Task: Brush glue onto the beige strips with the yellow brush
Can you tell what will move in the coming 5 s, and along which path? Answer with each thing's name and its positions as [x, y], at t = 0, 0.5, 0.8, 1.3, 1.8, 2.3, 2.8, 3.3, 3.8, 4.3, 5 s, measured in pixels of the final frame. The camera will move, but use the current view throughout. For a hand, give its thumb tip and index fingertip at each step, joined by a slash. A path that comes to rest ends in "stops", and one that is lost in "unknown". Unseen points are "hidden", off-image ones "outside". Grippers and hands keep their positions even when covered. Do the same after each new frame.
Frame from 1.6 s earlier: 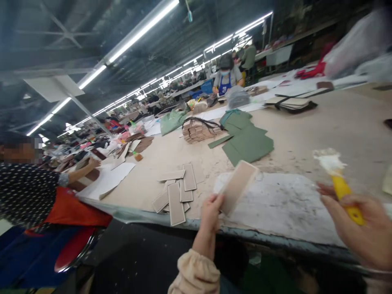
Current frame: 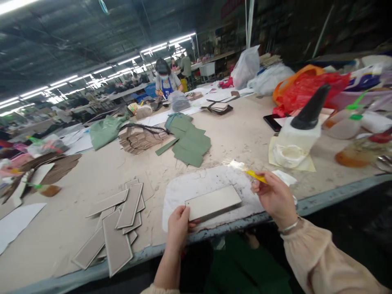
yellow glue brush: [251, 174] [243, 186] [237, 188] [229, 197] [221, 201] [245, 189] [241, 193] [258, 186] [224, 201] [222, 202] [227, 218]
left hand: [190, 207]/[190, 210] [198, 221]/[203, 217] [196, 221]/[203, 218] [198, 224]/[202, 222] [199, 223]/[202, 226] [200, 222]/[202, 228] [200, 222]/[202, 228] [200, 223]/[202, 229] [200, 223]/[204, 225] stops
right hand: [265, 176]/[257, 174] [250, 176]/[246, 182] [243, 182]/[239, 186] [229, 192]/[230, 195] [219, 197]/[221, 199] [243, 185]/[244, 187] [240, 189]/[241, 191] [257, 182]/[257, 183] [226, 197]/[226, 199] [222, 198]/[222, 200] [224, 221]/[228, 224]

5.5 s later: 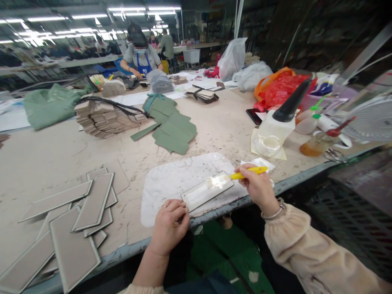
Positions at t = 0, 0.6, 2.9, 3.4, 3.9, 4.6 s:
yellow glue brush: [238, 176] [215, 185] [244, 161] [239, 167] [240, 164] [243, 164]
pale strip with dark edges: [208, 191] [207, 192] [213, 199] stops
plain beige strip: [119, 176] [119, 176] [119, 176] [114, 174] [109, 171] [211, 197]
left hand: [187, 212]/[190, 215] [187, 212]/[191, 213] [143, 186]/[142, 184] unknown
right hand: [240, 168]/[237, 172] [217, 180]/[216, 184] [244, 158]/[241, 157] [240, 166]/[235, 164] [239, 168]/[234, 163] [231, 173]/[239, 170]

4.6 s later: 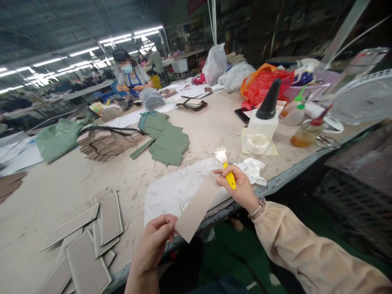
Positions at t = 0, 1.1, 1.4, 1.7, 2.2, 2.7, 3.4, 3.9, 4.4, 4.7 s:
plain beige strip: [198, 207] [203, 200] stops
left hand: [177, 223]/[175, 231] [185, 221]/[188, 219] [185, 222]/[189, 219] stops

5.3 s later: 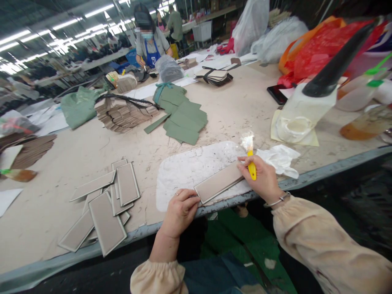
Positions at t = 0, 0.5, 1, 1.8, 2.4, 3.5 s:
yellow glue brush: [251, 158] [251, 157] [250, 157] [246, 158] [217, 181] [238, 170]
left hand: [197, 202]/[203, 201] [197, 202]/[203, 201] [198, 201]/[204, 200] [198, 201]/[203, 202] [200, 200]/[202, 204] [218, 193]/[210, 177]
right hand: [240, 167]/[244, 167] [240, 166]/[245, 167] [242, 166]/[244, 167] [240, 168]/[239, 169] [211, 199]/[215, 192] [225, 186]/[233, 175]

